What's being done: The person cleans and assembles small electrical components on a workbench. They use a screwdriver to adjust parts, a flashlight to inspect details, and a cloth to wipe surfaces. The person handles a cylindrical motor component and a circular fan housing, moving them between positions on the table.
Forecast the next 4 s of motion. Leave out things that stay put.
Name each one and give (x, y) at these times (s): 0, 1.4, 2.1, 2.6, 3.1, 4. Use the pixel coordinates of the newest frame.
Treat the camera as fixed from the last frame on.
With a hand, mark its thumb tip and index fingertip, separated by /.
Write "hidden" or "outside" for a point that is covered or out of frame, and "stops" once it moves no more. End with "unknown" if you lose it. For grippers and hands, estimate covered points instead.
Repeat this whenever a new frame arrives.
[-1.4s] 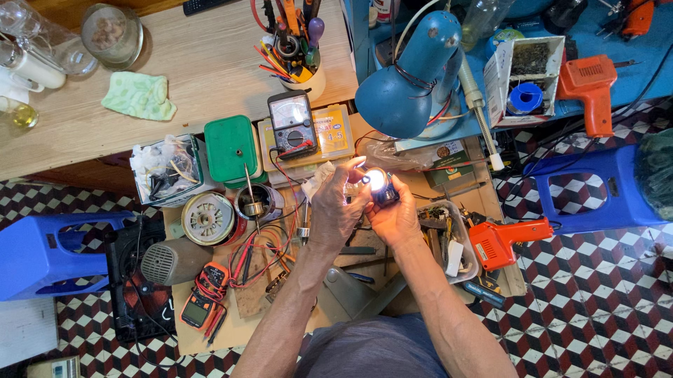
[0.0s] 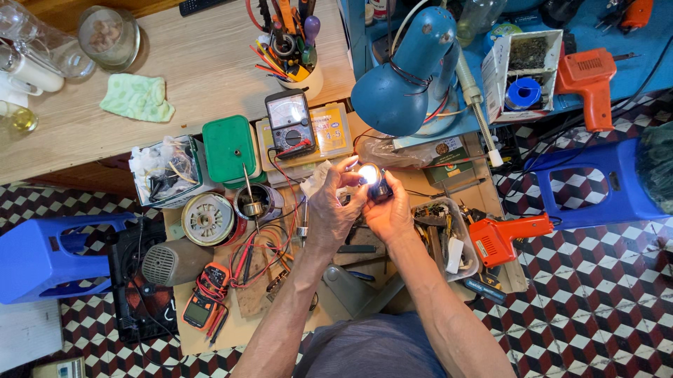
small headlamp flashlight: (375, 185) (383, 190) (383, 189) (383, 189) (382, 189) (408, 197)
left hand: (367, 186)/(354, 158) (369, 185)/(359, 158) (368, 185)/(360, 157) (368, 185)/(358, 157) (369, 185)/(357, 157) (311, 193)/(317, 196)
right hand: (390, 173)/(377, 173) (399, 179)/(380, 180) (399, 178)/(380, 179) (398, 177)/(380, 179) (397, 177)/(378, 179) (401, 196)/(414, 191)

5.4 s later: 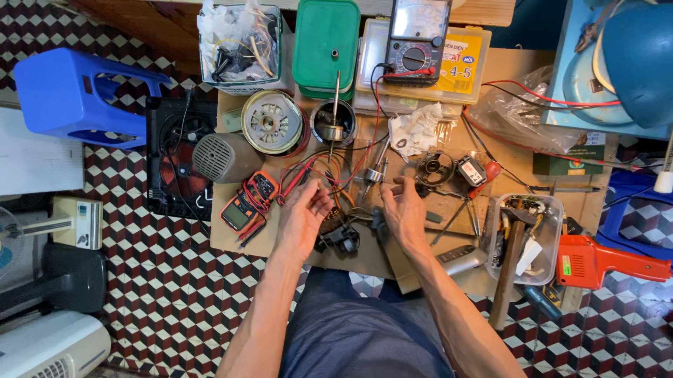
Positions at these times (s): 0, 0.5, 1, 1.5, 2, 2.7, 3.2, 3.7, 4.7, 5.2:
motor rotor with steel shaft: (374, 174) (382, 180) (355, 175) (368, 189) (408, 232) (494, 253) (503, 256) (498, 250) (470, 246) (467, 229)
small metal bushing: hidden hidden hidden hidden hidden (431, 190) (435, 189) (430, 181) (427, 185) (441, 206)
left hand: (311, 185)/(315, 184) (290, 205)/(302, 202) (299, 185)/(306, 181) (288, 197)/(294, 195) (350, 156)/(361, 146) (420, 189)/(423, 178) (429, 185)/(432, 179) (421, 182)/(432, 171) (418, 186)/(432, 177) (431, 200)/(440, 193)
right hand: (384, 187)/(397, 181) (375, 177)/(395, 184) (357, 179)/(375, 185) (359, 185)/(380, 192) (393, 239)/(414, 213) (467, 257)/(488, 223) (477, 260)/(487, 237) (476, 251)/(478, 237) (472, 229)/(457, 236) (444, 234)/(459, 215)

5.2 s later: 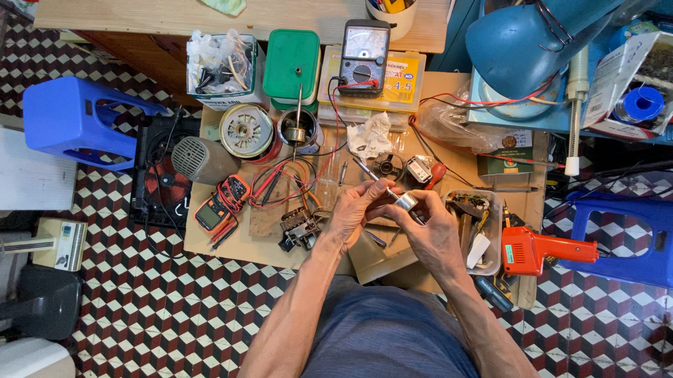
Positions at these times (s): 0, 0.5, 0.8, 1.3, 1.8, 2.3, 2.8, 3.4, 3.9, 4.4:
motor rotor with steel shaft: (406, 203) (405, 203) (402, 203) (402, 203) (401, 203) (401, 203) (413, 202) (434, 194) stops
small metal bushing: (390, 191) (389, 191) (391, 191) hidden hidden hidden hidden (412, 196) stops
left hand: (379, 184)/(390, 183) (379, 185)/(391, 186) (380, 189)/(393, 188) (383, 186)/(395, 188) (384, 186)/(393, 185) (382, 185)/(393, 185) (379, 188)/(380, 182) (408, 205)/(408, 192) stops
right hand: (390, 211)/(405, 199) (403, 204)/(398, 203) (407, 201)/(397, 204) (407, 200)/(398, 202) (406, 200)/(397, 201) (405, 200)/(397, 201) (417, 195)/(408, 199) (451, 195)/(433, 182) (438, 193)/(428, 185) (438, 192)/(426, 189)

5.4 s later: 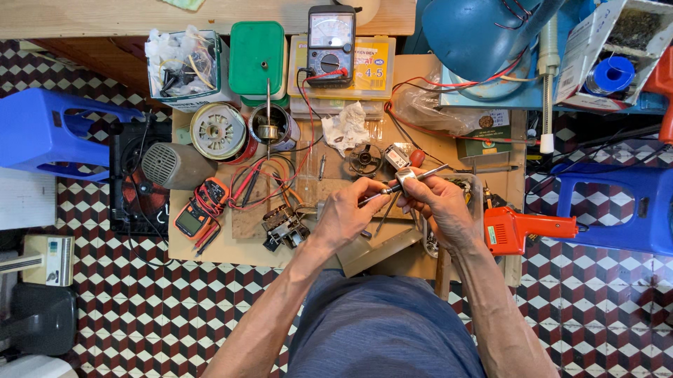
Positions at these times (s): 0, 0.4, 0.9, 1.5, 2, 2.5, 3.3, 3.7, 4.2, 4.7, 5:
left hand: (387, 198)/(383, 189) (376, 192)/(382, 191) (376, 190)/(379, 191) (375, 191)/(380, 191) (374, 192)/(379, 190) (379, 197)/(377, 189) (377, 194)/(379, 188) (375, 194)/(379, 189) (367, 196)/(363, 175) (363, 187)/(369, 177) (364, 187)/(370, 176)
right hand: (412, 181)/(401, 180) (408, 182)/(395, 177) (406, 182)/(394, 176) (404, 182)/(393, 179) (405, 181)/(392, 180) (406, 181)/(395, 176) (406, 181)/(395, 178) (406, 181)/(395, 178) (412, 179)/(399, 177) (398, 183)/(394, 171) (394, 183)/(390, 172)

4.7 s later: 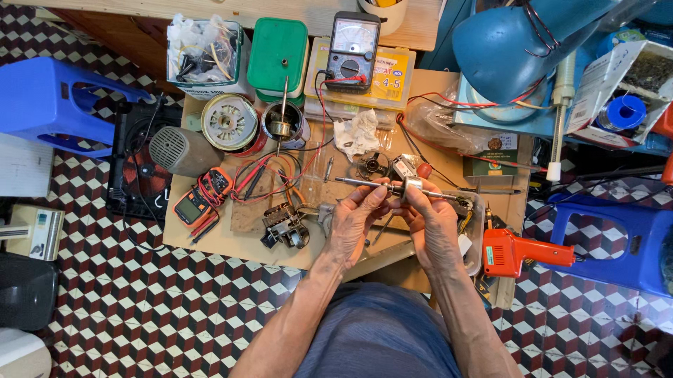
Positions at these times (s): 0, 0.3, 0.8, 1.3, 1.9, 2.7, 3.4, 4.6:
motor rotor with steel shaft: (412, 190) (408, 189) (409, 189) (408, 188) (400, 189) (372, 190) (370, 194) (334, 191)
left hand: (377, 192)/(383, 182) (379, 192)/(385, 182) (377, 192)/(386, 183) (377, 191)/(385, 183) (369, 187)/(377, 184) (354, 175)/(367, 180) (347, 183)/(358, 190) (330, 180)/(330, 189)
right hand: (413, 191)/(409, 180) (409, 191)/(405, 180) (410, 191)/(403, 181) (410, 191)/(408, 177) (410, 192)/(401, 183) (428, 196)/(417, 190) (442, 194)/(432, 177) (446, 173)/(426, 161)

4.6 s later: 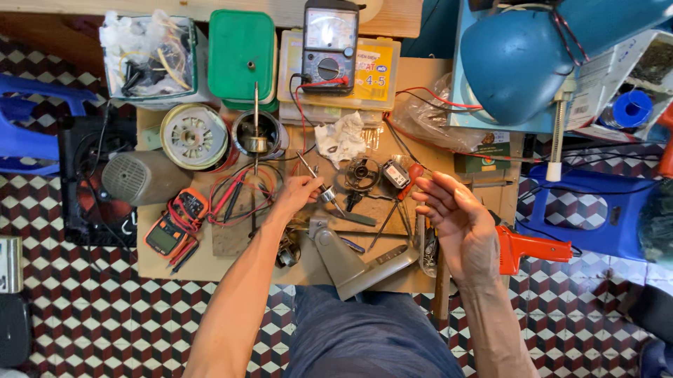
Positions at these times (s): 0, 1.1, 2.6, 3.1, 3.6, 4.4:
motor rotor with steel shaft: (327, 194) (345, 189) stops
left hand: (320, 179)/(320, 187) (442, 155)/(421, 117) (459, 163)/(434, 113) (464, 160)/(433, 107) (465, 162)/(434, 107) (467, 165)/(434, 110)
right hand: (462, 193)/(436, 175) (452, 160)/(466, 122) (439, 171)/(467, 127) (436, 174)/(463, 128) (434, 178)/(463, 128) (431, 174)/(456, 128)

